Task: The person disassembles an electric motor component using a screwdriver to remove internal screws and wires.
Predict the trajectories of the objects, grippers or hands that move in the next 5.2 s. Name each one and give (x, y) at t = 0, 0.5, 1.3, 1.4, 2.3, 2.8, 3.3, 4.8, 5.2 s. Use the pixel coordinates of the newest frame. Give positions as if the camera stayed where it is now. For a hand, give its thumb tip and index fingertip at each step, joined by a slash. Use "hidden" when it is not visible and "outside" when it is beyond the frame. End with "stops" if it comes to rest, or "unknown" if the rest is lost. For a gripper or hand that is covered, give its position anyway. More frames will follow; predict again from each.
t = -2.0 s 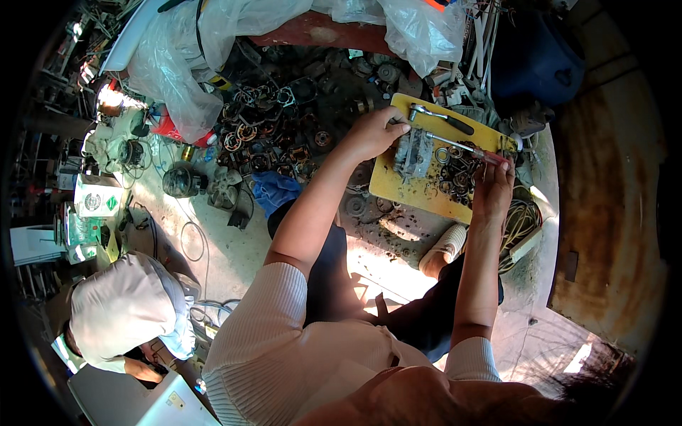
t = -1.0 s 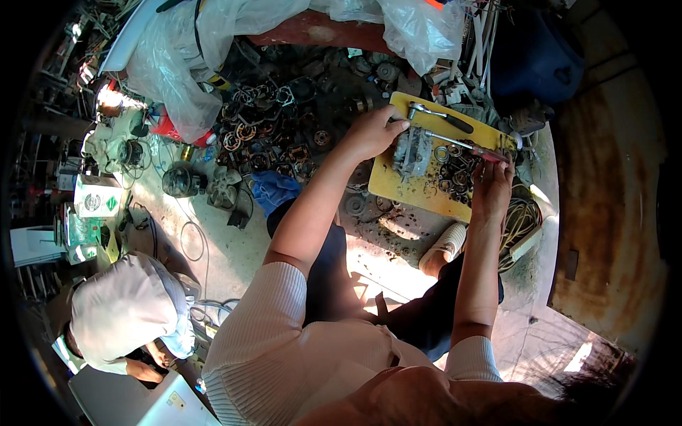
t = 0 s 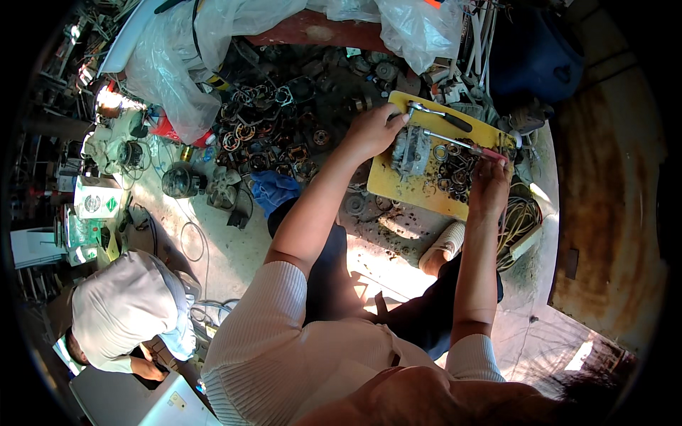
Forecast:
red-handled socket screwdriver: (467, 146) (463, 145) (477, 144) (477, 160) (438, 180) (445, 182) (480, 197) (476, 166) (464, 167)
left hand: (405, 119)/(396, 117) (401, 128)/(397, 127) (393, 113)/(387, 117) (388, 113)/(386, 116) (399, 126)/(396, 126) (399, 127)/(397, 127) (439, 135)/(433, 123) (413, 166)/(412, 113) (401, 165)/(410, 115)
right hand: (503, 159)/(503, 152) (499, 157)/(498, 150) (515, 157)/(511, 151) (517, 154)/(511, 148) (424, 129)/(423, 136) (438, 134)/(438, 142) (469, 148)/(468, 154) (524, 165)/(505, 168) (510, 165)/(489, 171)

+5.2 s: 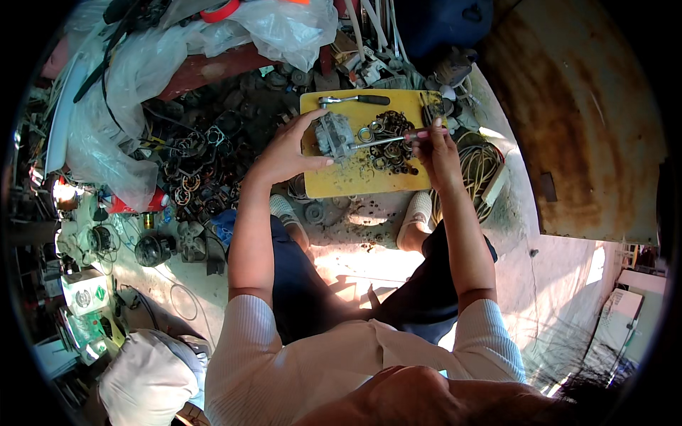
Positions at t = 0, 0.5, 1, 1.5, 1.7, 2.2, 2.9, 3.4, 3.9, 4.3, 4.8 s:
right hand: (440, 119)/(422, 133) (441, 124)/(425, 129) (443, 124)/(430, 131) (442, 132)/(434, 124) (439, 133)/(434, 125) (439, 135)/(436, 124) (440, 136)/(438, 125) (442, 136)/(440, 128) (444, 137)/(442, 124) stops

